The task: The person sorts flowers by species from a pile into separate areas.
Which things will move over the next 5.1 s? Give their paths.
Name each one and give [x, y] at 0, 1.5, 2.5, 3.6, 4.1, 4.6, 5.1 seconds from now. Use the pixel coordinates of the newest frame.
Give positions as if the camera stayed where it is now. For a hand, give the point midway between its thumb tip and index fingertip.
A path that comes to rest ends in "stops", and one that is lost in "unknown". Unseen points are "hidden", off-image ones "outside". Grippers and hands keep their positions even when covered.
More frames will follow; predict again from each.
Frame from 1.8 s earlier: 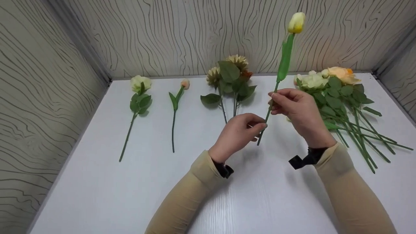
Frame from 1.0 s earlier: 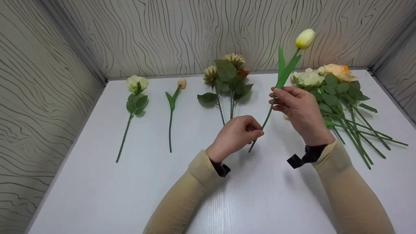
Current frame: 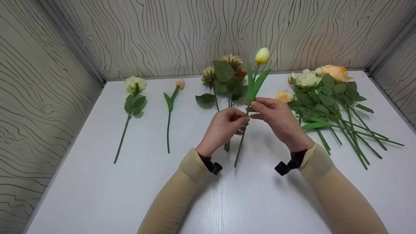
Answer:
yellow tulip: [249, 105] [172, 113] stops
white tulip: [324, 125] [324, 125] [324, 125] [330, 126] [308, 120] [261, 98] [254, 100]
left hand: [252, 124] [175, 124] [240, 124] [287, 160] [274, 153] [260, 136] [259, 135]
right hand: [255, 107] [252, 110] [310, 111] [345, 136] [312, 128] [265, 109] [258, 111]

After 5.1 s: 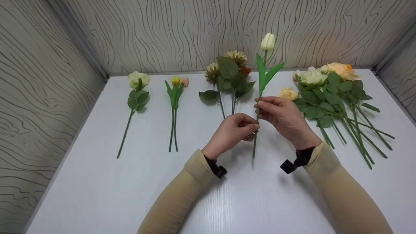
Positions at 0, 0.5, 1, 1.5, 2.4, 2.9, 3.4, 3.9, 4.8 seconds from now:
white tulip: [260, 96] [261, 99] [261, 99] [235, 95] [171, 108] stops
small peach rose: [330, 112] [330, 112] [330, 112] [330, 112] [330, 112] [330, 112] [330, 112] [333, 114] [263, 99]
left hand: [262, 132] [262, 134] [262, 132] [234, 125] [173, 128] [195, 118] [279, 149] [307, 163] [262, 119]
right hand: [262, 108] [262, 108] [262, 109] [262, 107] [260, 108] [280, 109] [350, 123] [365, 132] [275, 129]

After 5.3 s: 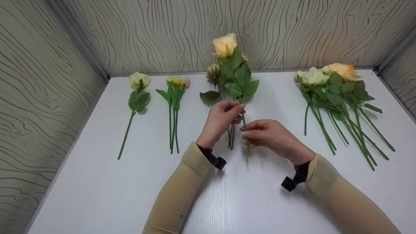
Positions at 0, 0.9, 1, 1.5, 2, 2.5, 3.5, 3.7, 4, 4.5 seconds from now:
small peach rose: [240, 96] [232, 97] [220, 92] [128, 100] [118, 111] [119, 111] [126, 110] stops
left hand: [249, 112] [238, 111] [226, 110] [134, 113] [123, 125] [126, 123] [127, 121] [127, 121] [144, 103] [257, 136]
right hand: [249, 138] [246, 137] [246, 136] [247, 135] [249, 134] [249, 133] [252, 132] [253, 131] [259, 126] [305, 110]

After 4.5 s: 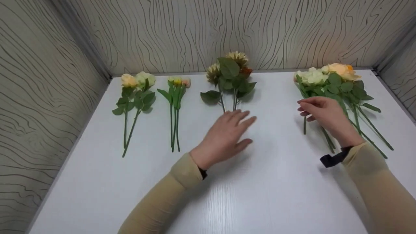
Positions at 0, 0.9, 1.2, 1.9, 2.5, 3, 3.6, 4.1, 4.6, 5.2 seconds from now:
large peach rose: [356, 103] [355, 103] [358, 100] [278, 87] [241, 96] [238, 93] [224, 89] [132, 93] [131, 104] [132, 105]
left hand: [257, 134] [299, 160] [296, 156] [260, 115] [249, 110] [244, 106] [226, 104] [136, 105] [131, 117] [135, 112]
right hand: [304, 109] [375, 129] [375, 125] [288, 117] [252, 130] [247, 136] [249, 130] [253, 127] stops

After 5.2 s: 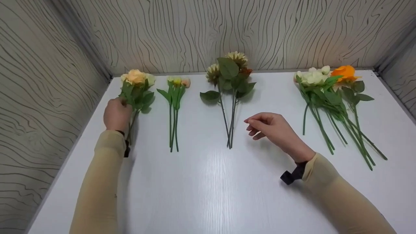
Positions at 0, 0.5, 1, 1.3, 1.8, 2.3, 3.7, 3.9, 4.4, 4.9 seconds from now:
large white rose: [338, 108] [338, 108] [338, 108] [338, 108] [329, 105] [311, 98] [238, 96] [239, 97] [200, 81] [127, 96]
left hand: [134, 112] [212, 109] [285, 144] [293, 152] [289, 150] [277, 135] [251, 112] [250, 112] [207, 99] [131, 105]
right hand: [252, 128] [263, 121] [330, 110] [354, 124] [357, 129] [325, 119] [253, 143] [252, 144] [254, 139] [254, 139]

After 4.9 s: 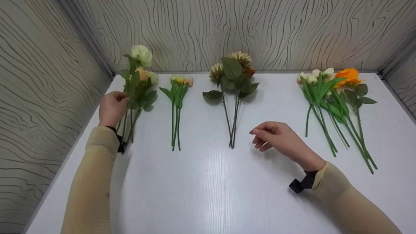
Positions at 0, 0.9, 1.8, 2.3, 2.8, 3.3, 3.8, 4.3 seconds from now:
large white rose: [130, 94] [138, 101] [128, 99] stops
left hand: [133, 103] [138, 112] [130, 110] [134, 113] [131, 109] [181, 95] [291, 148] [296, 158]
right hand: [256, 140] [256, 140] [256, 141] [256, 140] [256, 140] [267, 133] [318, 116] [327, 131]

